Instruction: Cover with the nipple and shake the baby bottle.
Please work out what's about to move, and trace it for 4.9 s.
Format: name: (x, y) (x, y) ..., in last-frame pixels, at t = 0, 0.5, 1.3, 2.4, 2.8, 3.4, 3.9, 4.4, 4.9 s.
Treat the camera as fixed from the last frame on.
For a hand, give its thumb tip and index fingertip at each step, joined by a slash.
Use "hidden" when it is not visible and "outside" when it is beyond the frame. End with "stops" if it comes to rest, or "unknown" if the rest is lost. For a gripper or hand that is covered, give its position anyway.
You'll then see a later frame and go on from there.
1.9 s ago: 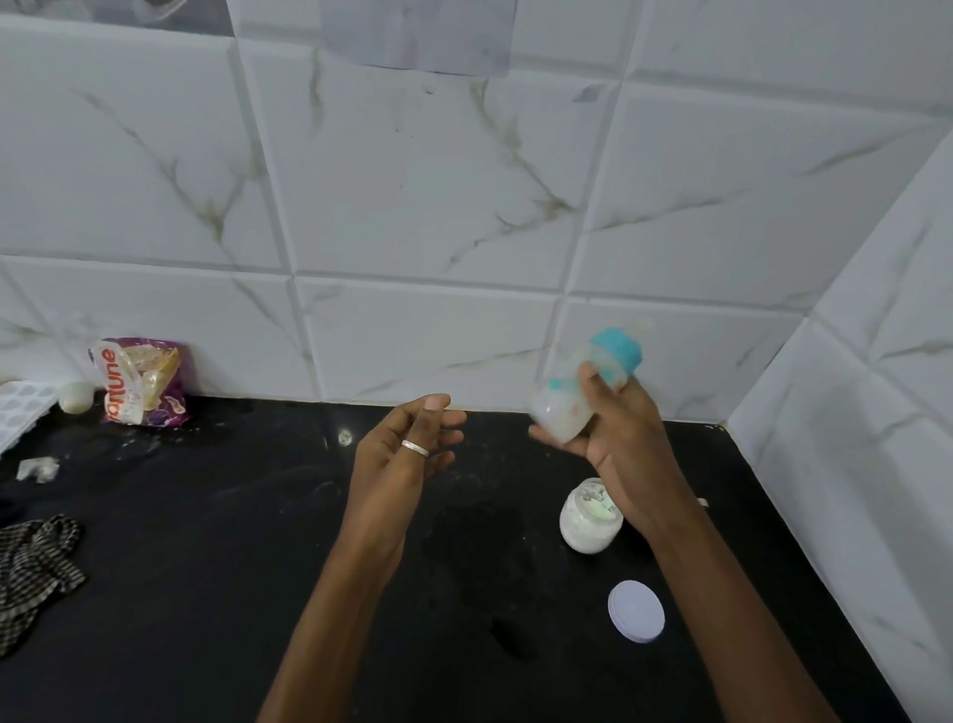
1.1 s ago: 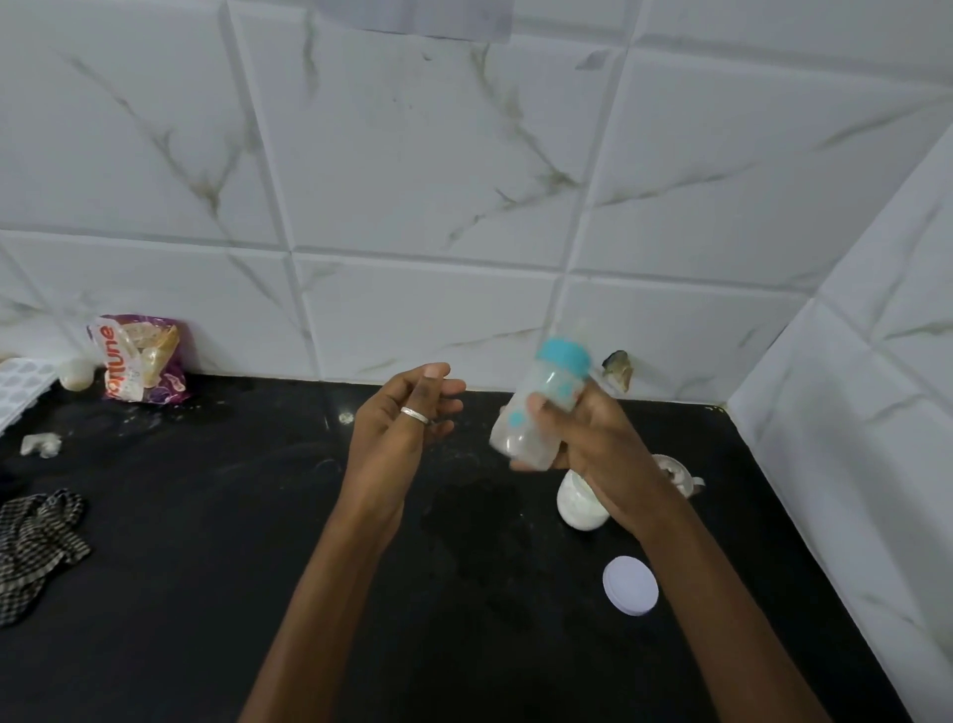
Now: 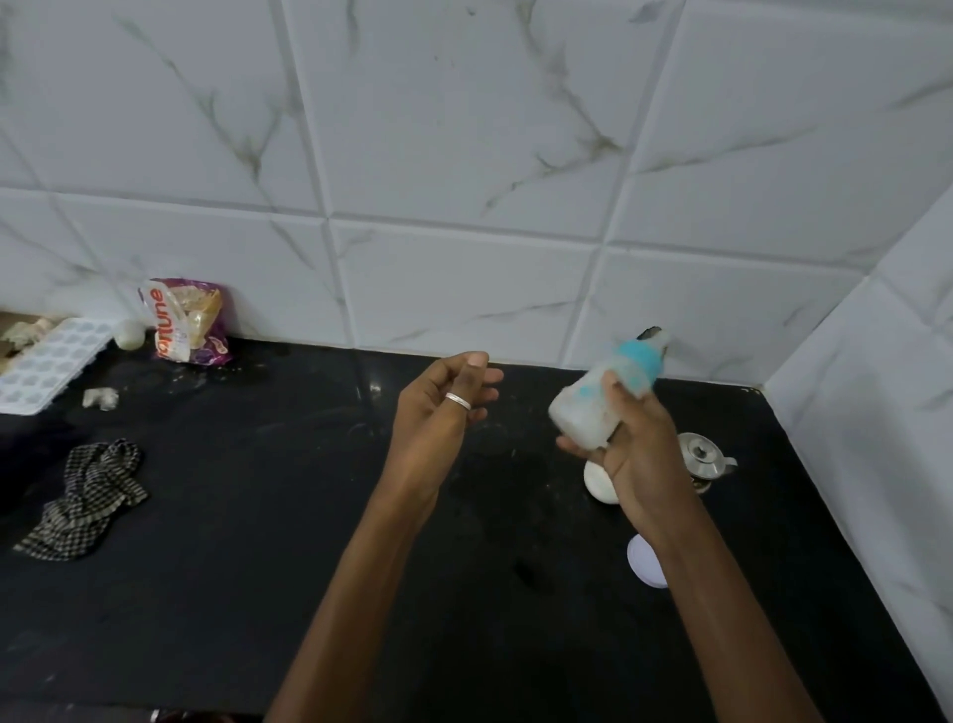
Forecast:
baby bottle with blue collar: (606, 394) (563, 427) (615, 379) (572, 388) (616, 338) (637, 339) (588, 377) (626, 342) (532, 384)
left hand: (475, 357)/(491, 361) (475, 359)/(490, 361) (478, 356)/(495, 358) (491, 331)/(502, 334) (495, 308)/(508, 308) (502, 313)/(518, 314) (500, 320)/(512, 320) (484, 327)/(496, 327) (451, 333)/(468, 333)
right hand: (599, 377)/(594, 369) (551, 425)/(555, 397) (602, 366)/(603, 358) (561, 375)/(568, 359) (605, 323)/(608, 309) (630, 321)/(628, 309) (579, 366)/(583, 344) (624, 327)/(615, 316) (510, 385)/(531, 351)

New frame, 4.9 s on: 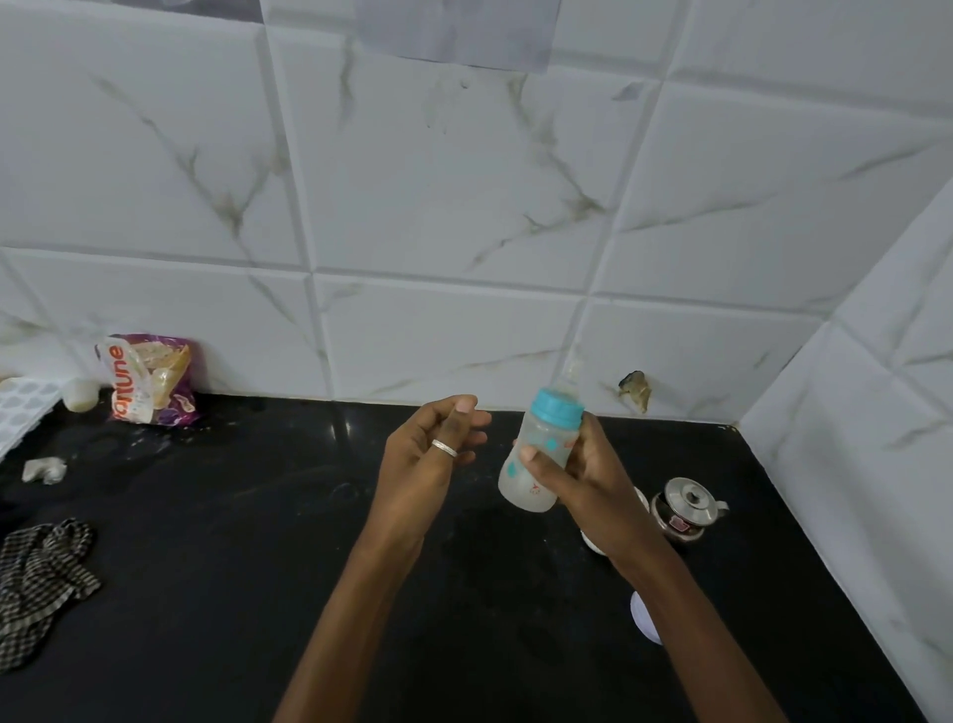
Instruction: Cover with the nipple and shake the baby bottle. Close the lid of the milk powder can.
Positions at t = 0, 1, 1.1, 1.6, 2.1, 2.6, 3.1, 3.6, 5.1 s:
baby bottle with blue collar: (542, 450) (511, 528) (515, 525) (520, 496) stops
clear jar of milk powder: (602, 532) (602, 532) (602, 532) (602, 532) (602, 532) (602, 532) (602, 532) (602, 532) (656, 343)
round lavender lid: (648, 617) (648, 617) (648, 617) (648, 617) (648, 617) (648, 617) (652, 610) (640, 612) (702, 306)
left hand: (464, 407)/(478, 401) (514, 538)/(507, 493) (517, 540)/(510, 493) (515, 518)/(511, 479) (514, 522)/(509, 482) (532, 573)/(499, 539) (623, 633)/(590, 585) (630, 627)/(592, 577) (693, 371)/(686, 324)
right hand: (522, 454)/(537, 415) (493, 546)/(508, 499) (499, 550)/(509, 500) (512, 513)/(511, 486) (514, 520)/(517, 485) (545, 557)/(555, 523) (658, 617)/(662, 566) (658, 642)/(638, 581) (721, 332)/(680, 270)

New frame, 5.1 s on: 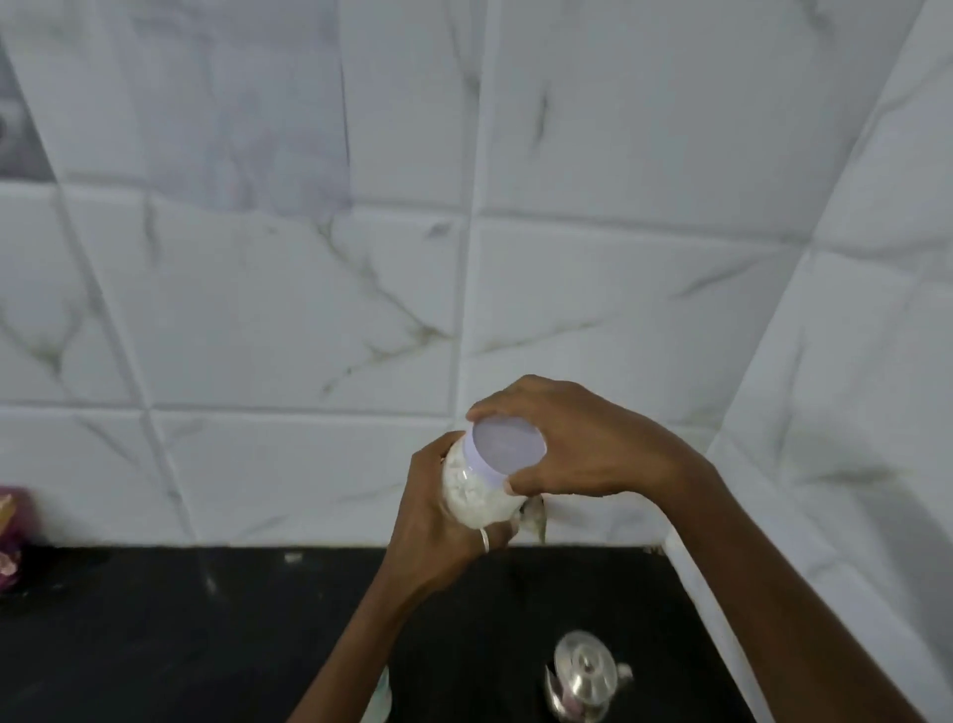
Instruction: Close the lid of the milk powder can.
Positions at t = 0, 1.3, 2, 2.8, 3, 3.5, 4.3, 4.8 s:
clear jar of milk powder: (484, 483) (343, 399) (282, 400) (294, 434) (310, 438) (327, 422) (383, 461) (485, 622)
round lavender lid: (505, 447) (318, 342) (311, 355) (286, 370) (311, 379) (327, 372) (403, 415) (494, 586)
left hand: (519, 518)/(508, 462) (368, 429)/(335, 363) (326, 455)/(274, 333) (309, 480)/(311, 368) (327, 487)/(326, 370) (379, 465)/(315, 366) (427, 509)/(374, 413) (518, 678)/(472, 578)
right hand: (511, 483)/(467, 412) (253, 337)/(278, 278) (211, 326)/(302, 310) (253, 416)/(229, 306) (305, 432)/(234, 358) (255, 403)/(287, 350) (368, 453)/(410, 376) (463, 619)/(491, 536)

